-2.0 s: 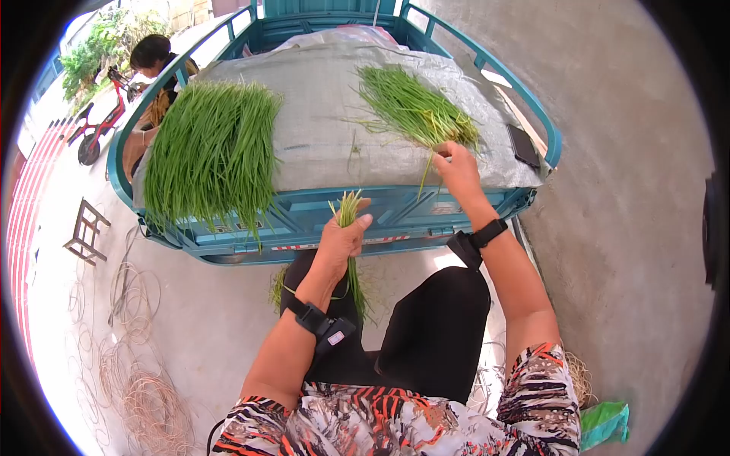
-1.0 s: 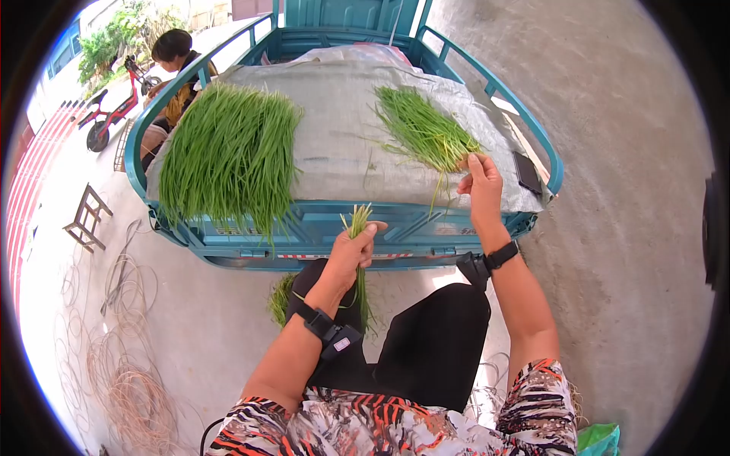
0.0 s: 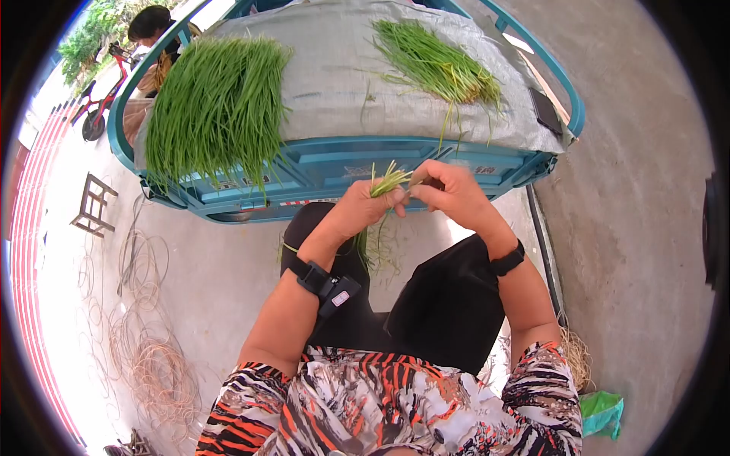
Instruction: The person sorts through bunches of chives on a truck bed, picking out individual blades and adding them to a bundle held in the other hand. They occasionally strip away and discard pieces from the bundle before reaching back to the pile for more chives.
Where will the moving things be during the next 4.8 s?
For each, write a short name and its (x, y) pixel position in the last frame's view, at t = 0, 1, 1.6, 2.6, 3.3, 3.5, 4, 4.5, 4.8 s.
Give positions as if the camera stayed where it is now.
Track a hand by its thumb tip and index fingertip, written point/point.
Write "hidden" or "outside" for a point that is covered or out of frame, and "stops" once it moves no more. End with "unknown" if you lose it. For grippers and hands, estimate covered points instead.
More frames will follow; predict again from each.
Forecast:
bundle of chives: (367, 214) (345, 211) (334, 208) (370, 212) (373, 212) (368, 209) (362, 211) (370, 214) (365, 210)
chive stalk: (399, 199) (369, 178) (363, 190) hidden hidden hidden hidden hidden hidden
chive stalk: hidden hidden hidden hidden hidden (462, 78) (413, 189) (399, 203) (396, 187)
left hand: (404, 190)/(406, 201) (326, 152)/(334, 152) (310, 153)/(317, 153) (356, 154)/(363, 152) (363, 154)/(368, 153) (359, 153)/(367, 155) (370, 160)/(381, 160) (401, 190)/(400, 196) (385, 171)/(389, 180)
right hand: (417, 190)/(417, 189) (411, 202)/(401, 215) (412, 227)/(404, 233) (447, 99)/(451, 94) (465, 90)/(468, 92) (487, 80)/(483, 83) (430, 158)/(436, 167) (408, 169)/(414, 177) (412, 165)/(412, 175)

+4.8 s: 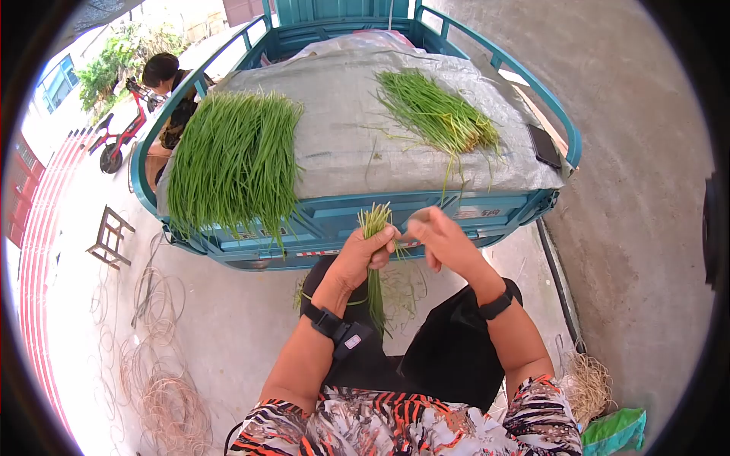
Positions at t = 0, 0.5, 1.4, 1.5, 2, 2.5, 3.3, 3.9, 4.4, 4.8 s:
bundle of chives: (374, 264) (363, 260) (350, 259) (349, 259) (346, 256) (357, 255) (368, 263) (374, 268) (379, 286) (373, 274)
chive stalk: (401, 243) (393, 234) (386, 241) (385, 240) (378, 243) (375, 241) hidden hidden hidden hidden
chive stalk: hidden hidden hidden hidden hidden hidden (463, 134) (437, 279) (399, 270) (393, 254)
left hand: (391, 229)/(395, 236) (363, 213)/(369, 218) (330, 210)/(339, 211) (329, 210)/(338, 212) (316, 211)/(323, 212) (337, 210)/(344, 212) (363, 215)/(370, 220) (357, 212)/(366, 216) (409, 251)/(411, 260) (384, 224)/(391, 231)
right hand: (415, 222)/(416, 230) (413, 247)/(411, 254) (428, 273)/(422, 273) (424, 272)/(419, 273) (436, 269)/(427, 274) (446, 229)/(441, 220) (481, 143)/(478, 144) (470, 234)/(464, 246) (416, 239)/(421, 246) (410, 257)/(411, 264)

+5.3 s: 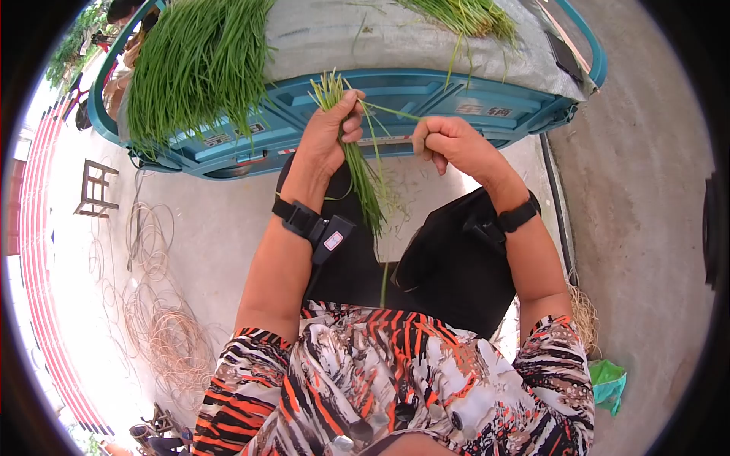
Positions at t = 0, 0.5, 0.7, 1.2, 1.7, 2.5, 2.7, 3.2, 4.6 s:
bundle of chives: (351, 154) (356, 152) (351, 150) (352, 147) (334, 144) (334, 149) (352, 152) (359, 162) (370, 151)
chive stalk: (388, 112) (381, 132) (388, 146) (373, 133) (369, 115) (343, 112) (365, 133) hidden hidden
left hand: (350, 93)/(360, 97) (354, 91)/(362, 95) (340, 89)/(351, 93) (332, 86)/(344, 89) (280, 94)/(289, 94) (304, 93)/(312, 97) (345, 97)/(353, 102) (363, 101)/(369, 108) (406, 118)/(410, 113)
right hand: (426, 143)/(414, 145) (388, 129)/(384, 146) (389, 138)/(385, 147) (382, 152)/(384, 167) (437, 132)/(435, 150) (457, 89)/(449, 84) (464, 69)/(464, 56) (452, 28)/(460, 29) (430, 103)/(428, 89)

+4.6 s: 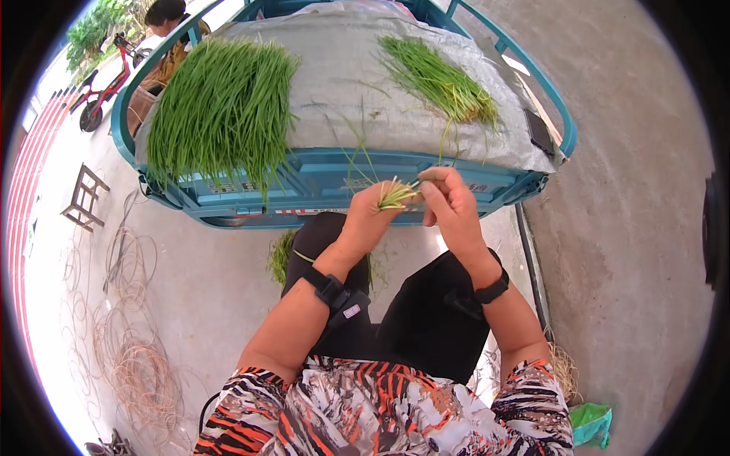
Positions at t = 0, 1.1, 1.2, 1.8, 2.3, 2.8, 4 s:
bundle of chives: (374, 222) (372, 225) (365, 222) (326, 216) (336, 215) (345, 217) (359, 217)
chive stalk: (382, 179) (395, 206) (391, 207) (380, 197) (353, 194) (367, 207) hidden
left hand: (406, 197)/(408, 193) (366, 167)/(379, 175) (346, 162)/(359, 166) (282, 163)/(289, 162) (296, 162)/(302, 161) (322, 162)/(332, 163) (348, 165)/(358, 171)
right hand: (428, 188)/(426, 175) (400, 208)/(398, 220) (403, 211)/(402, 223) (453, 212)/(448, 224) (423, 216)/(421, 213) (390, 197)/(394, 181) (426, 113)/(420, 105)

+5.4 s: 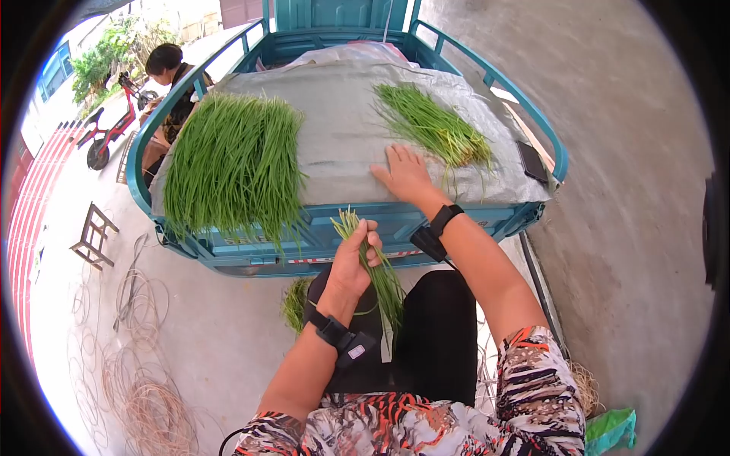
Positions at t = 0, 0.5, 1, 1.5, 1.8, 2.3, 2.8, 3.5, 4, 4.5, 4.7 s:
bundle of chives: (375, 267) (374, 268) (381, 269) (380, 268) (369, 267) (361, 273) (340, 272) (379, 292) (394, 287) (400, 289) (402, 290)
chive stalk: hidden hidden hidden hidden (460, 141) (471, 154) (437, 250) (402, 281) (409, 275) (417, 279) (419, 279)
left hand: (362, 222)/(372, 226) (359, 219)/(369, 224) (368, 222)/(377, 226) (364, 220)/(374, 224) (352, 220)/(363, 222) (341, 221)/(354, 222) (313, 220)/(323, 219) (407, 263)/(412, 269) (417, 255)/(421, 262) (425, 255)/(425, 261) (425, 253)/(426, 260)
right hand: (378, 165)/(395, 145) (443, 157)/(448, 156) (444, 154)/(449, 152) (470, 145)/(466, 140) (480, 154)/(478, 150) (512, 166)/(510, 158) (510, 219)/(501, 198) (428, 254)/(417, 239) (434, 246)/(431, 248) (435, 251)/(430, 254) (437, 251)/(431, 254)

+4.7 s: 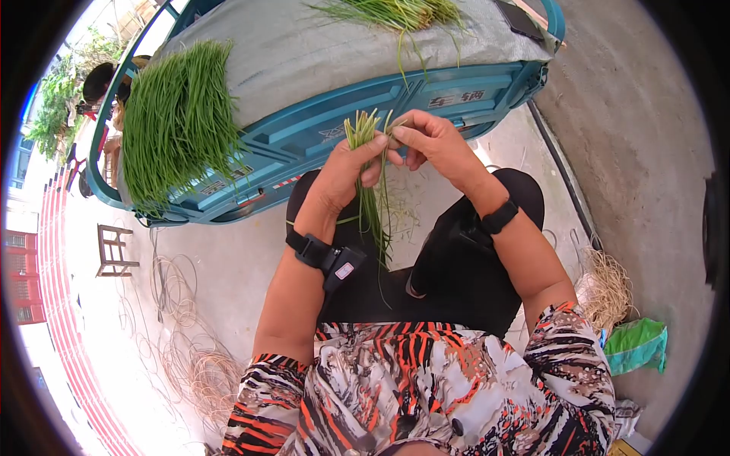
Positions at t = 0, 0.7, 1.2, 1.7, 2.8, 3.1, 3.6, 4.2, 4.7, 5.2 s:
bundle of chives: (365, 189) (359, 183) (363, 189) (359, 189) (351, 194) (330, 195) (315, 192) (355, 187) (324, 188) (310, 189)
chive stalk: (384, 171) (388, 149) (384, 157) (380, 158) (403, 125) (413, 103) (454, 127) (384, 164) (355, 156) (330, 156)
left hand: (382, 137)/(389, 144) (373, 132)/(384, 133) (386, 143)/(392, 153) (385, 147)/(389, 153) (376, 149)/(384, 153) (342, 143)/(350, 147) (306, 138)/(314, 137) (381, 139)/(382, 142) (308, 129)/(320, 129) (279, 134)/(288, 130)
right hand: (399, 130)/(394, 136) (419, 113)/(409, 114) (399, 136)/(400, 137) (405, 139)/(404, 134) (449, 89)/(440, 91) (503, 74)/(492, 74) (487, 78)/(474, 81) (384, 126)/(386, 132) (429, 127)/(431, 131) (407, 193)/(411, 192)

